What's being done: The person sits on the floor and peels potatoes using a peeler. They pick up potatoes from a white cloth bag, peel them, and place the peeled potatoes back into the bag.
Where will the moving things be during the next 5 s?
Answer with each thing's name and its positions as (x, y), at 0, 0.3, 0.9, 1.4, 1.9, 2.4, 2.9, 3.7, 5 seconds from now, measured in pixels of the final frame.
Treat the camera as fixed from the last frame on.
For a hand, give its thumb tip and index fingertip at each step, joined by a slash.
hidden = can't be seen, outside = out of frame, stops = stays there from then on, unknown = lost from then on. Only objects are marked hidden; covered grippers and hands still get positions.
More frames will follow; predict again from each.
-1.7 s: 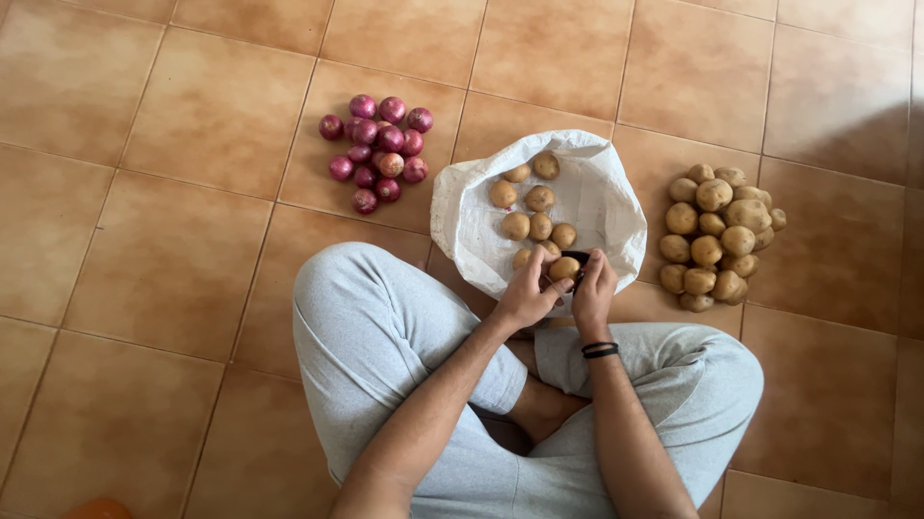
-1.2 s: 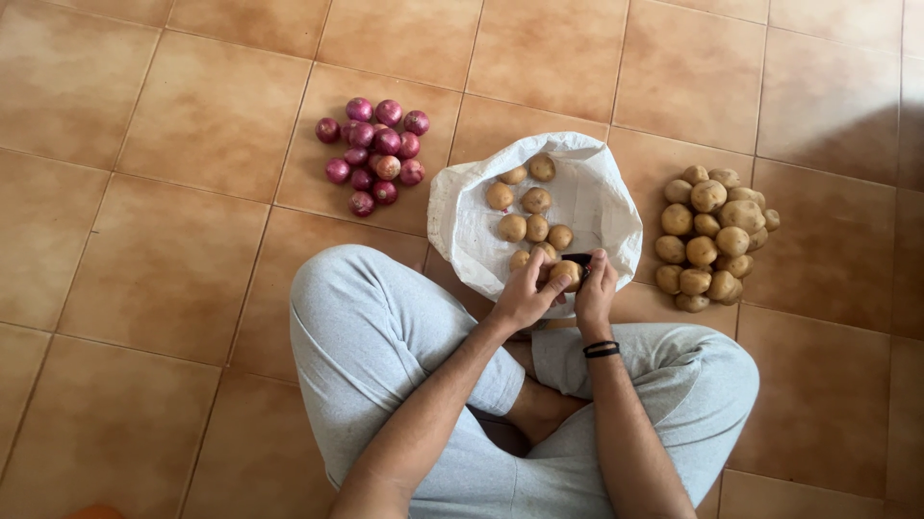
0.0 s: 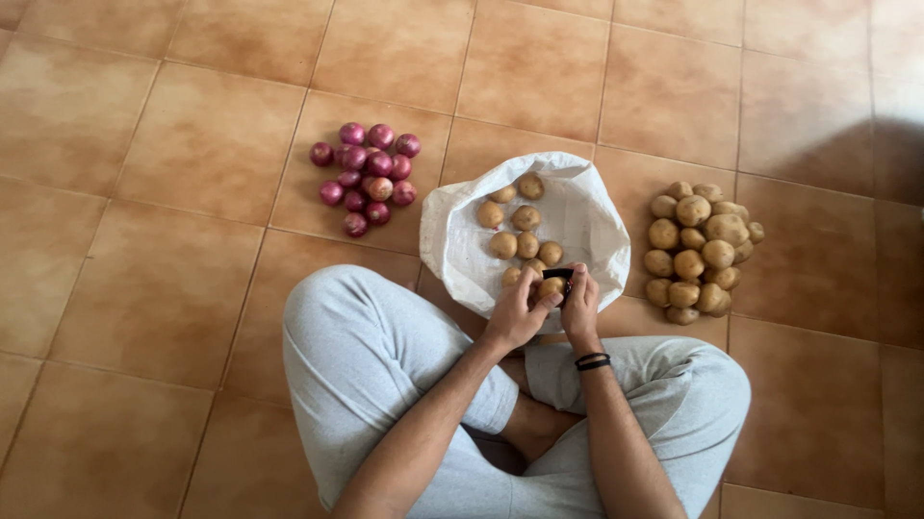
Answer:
right hand: (584, 265)/(559, 273) (576, 268)/(552, 273) (577, 266)/(555, 276) (568, 266)/(547, 269) (569, 268)/(548, 281) (559, 272)/(546, 277) (577, 267)/(553, 273) stops

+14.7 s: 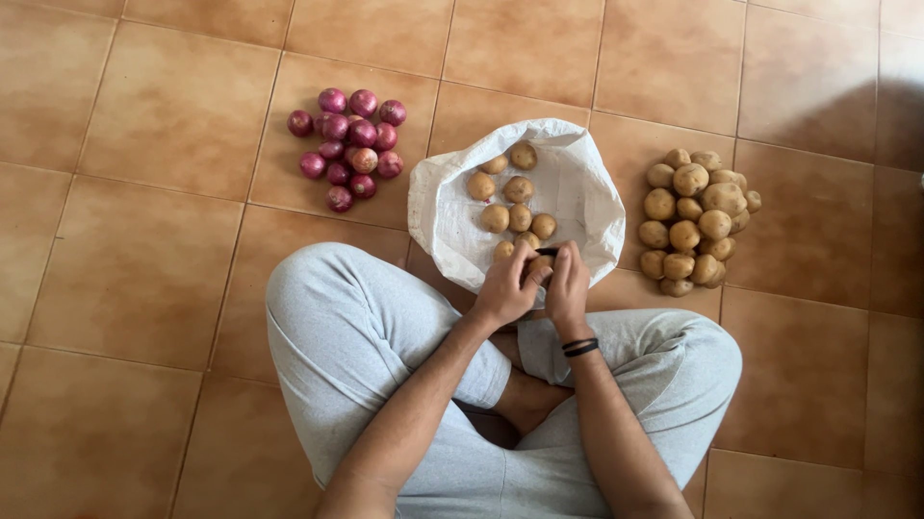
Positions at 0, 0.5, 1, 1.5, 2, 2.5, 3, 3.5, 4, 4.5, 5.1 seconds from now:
small brown potato: (539, 270) (537, 272) (545, 253) (530, 247) (537, 264) (543, 260) (547, 260) (548, 258) (527, 249) (547, 271) (548, 269)
left hand: (550, 265)/(535, 261) (535, 247)/(537, 265) (545, 258)/(540, 240) (542, 251)/(528, 231) (536, 249)/(526, 251) (547, 266)/(538, 245) (559, 270)/(541, 250) (555, 268)/(548, 244) (536, 262)/(528, 234) (549, 286)/(548, 258) (552, 283)/(545, 257)
right hand: (565, 248)/(551, 255) (561, 258)/(547, 255) (577, 239)/(558, 252) (563, 239)/(552, 252) (559, 244)/(543, 249) (573, 239)/(550, 246) (579, 236)/(556, 246) (576, 238)/(560, 247) (559, 251)/(554, 235) (573, 243)/(559, 255) (572, 242)/(558, 254)

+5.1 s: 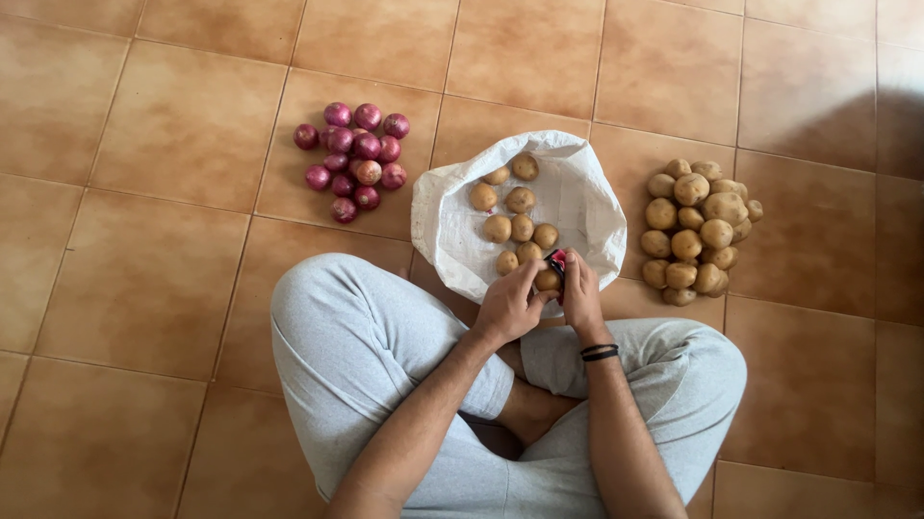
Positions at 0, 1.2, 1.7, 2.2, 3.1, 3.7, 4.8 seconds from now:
left hand: (552, 293)/(545, 268) (562, 290)/(545, 267) (554, 275)/(537, 278) (550, 269)/(534, 286) (542, 271)/(534, 274) (555, 285)/(532, 271) (552, 276)/(537, 265)

